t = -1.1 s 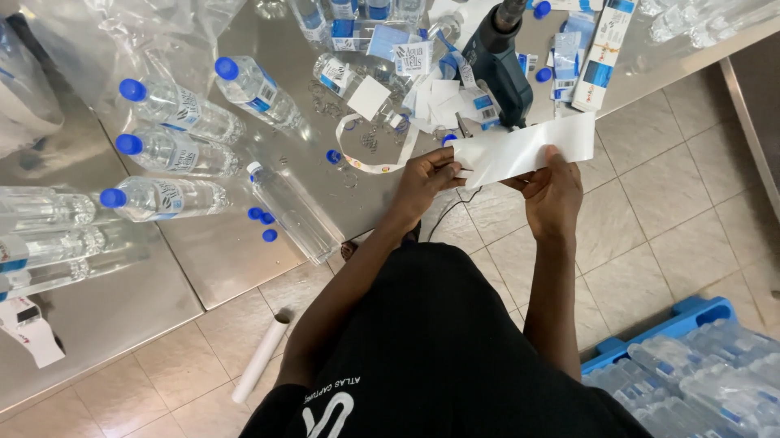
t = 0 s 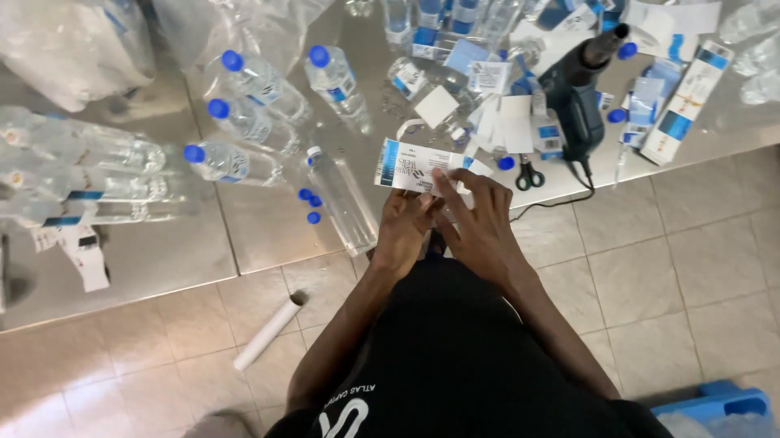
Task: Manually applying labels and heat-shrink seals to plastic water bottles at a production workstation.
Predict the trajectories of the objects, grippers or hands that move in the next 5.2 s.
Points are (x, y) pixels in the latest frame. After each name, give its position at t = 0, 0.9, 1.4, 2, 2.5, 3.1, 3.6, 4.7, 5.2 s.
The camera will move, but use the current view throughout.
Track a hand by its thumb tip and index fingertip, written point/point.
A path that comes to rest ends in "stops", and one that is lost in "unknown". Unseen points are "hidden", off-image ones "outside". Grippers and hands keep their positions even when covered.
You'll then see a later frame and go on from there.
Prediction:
clear water bottle with white cap: (342, 202) (342, 202) (342, 202) (342, 202) (342, 202) (342, 202) (342, 200) (329, 204) (275, 215)
white and blue printed label: (429, 168) (338, 243) (319, 199) (323, 178) (322, 177) (322, 178) (324, 178) (316, 205) (285, 238)
left hand: (430, 194)/(427, 164) (308, 242)/(326, 226) (304, 203)/(296, 196) (307, 183)/(301, 189) (305, 180)/(300, 187) (308, 182)/(303, 187) (312, 179)/(311, 187) (291, 271)/(265, 188) (334, 247)/(303, 235)
right hand: (444, 208)/(440, 176) (361, 213)/(361, 209) (327, 194)/(333, 193) (324, 168)/(340, 167) (327, 169)/(342, 163) (326, 169)/(341, 164) (329, 173)/(339, 175) (320, 281)/(334, 228) (304, 337)/(301, 262)

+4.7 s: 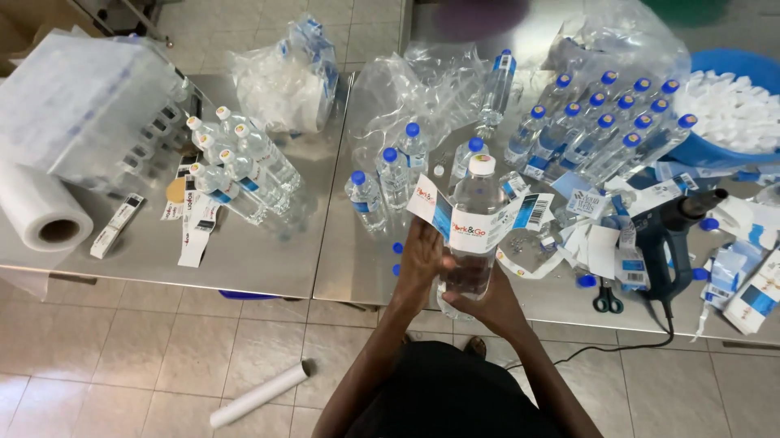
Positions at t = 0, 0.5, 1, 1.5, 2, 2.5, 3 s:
clear water bottle with white cap: (470, 238) (425, 234) (484, 308) (507, 268) (548, 263) (476, 332) (344, 301)
white and blue printed label: (472, 230) (435, 248) (464, 332) (505, 289) (533, 271) (502, 320) (376, 300)
left hand: (459, 262)/(437, 205) (477, 267)/(447, 252) (475, 295)/(478, 253) (530, 322)/(508, 233) (565, 305)/(507, 248) (498, 381)/(482, 293) (355, 331)/(323, 271)
right hand: (441, 300)/(461, 262) (467, 311)/(492, 245) (536, 362)/(496, 253) (537, 320)/(515, 247) (505, 291)/(515, 268) (473, 324)/(479, 268) (369, 334)/(356, 267)

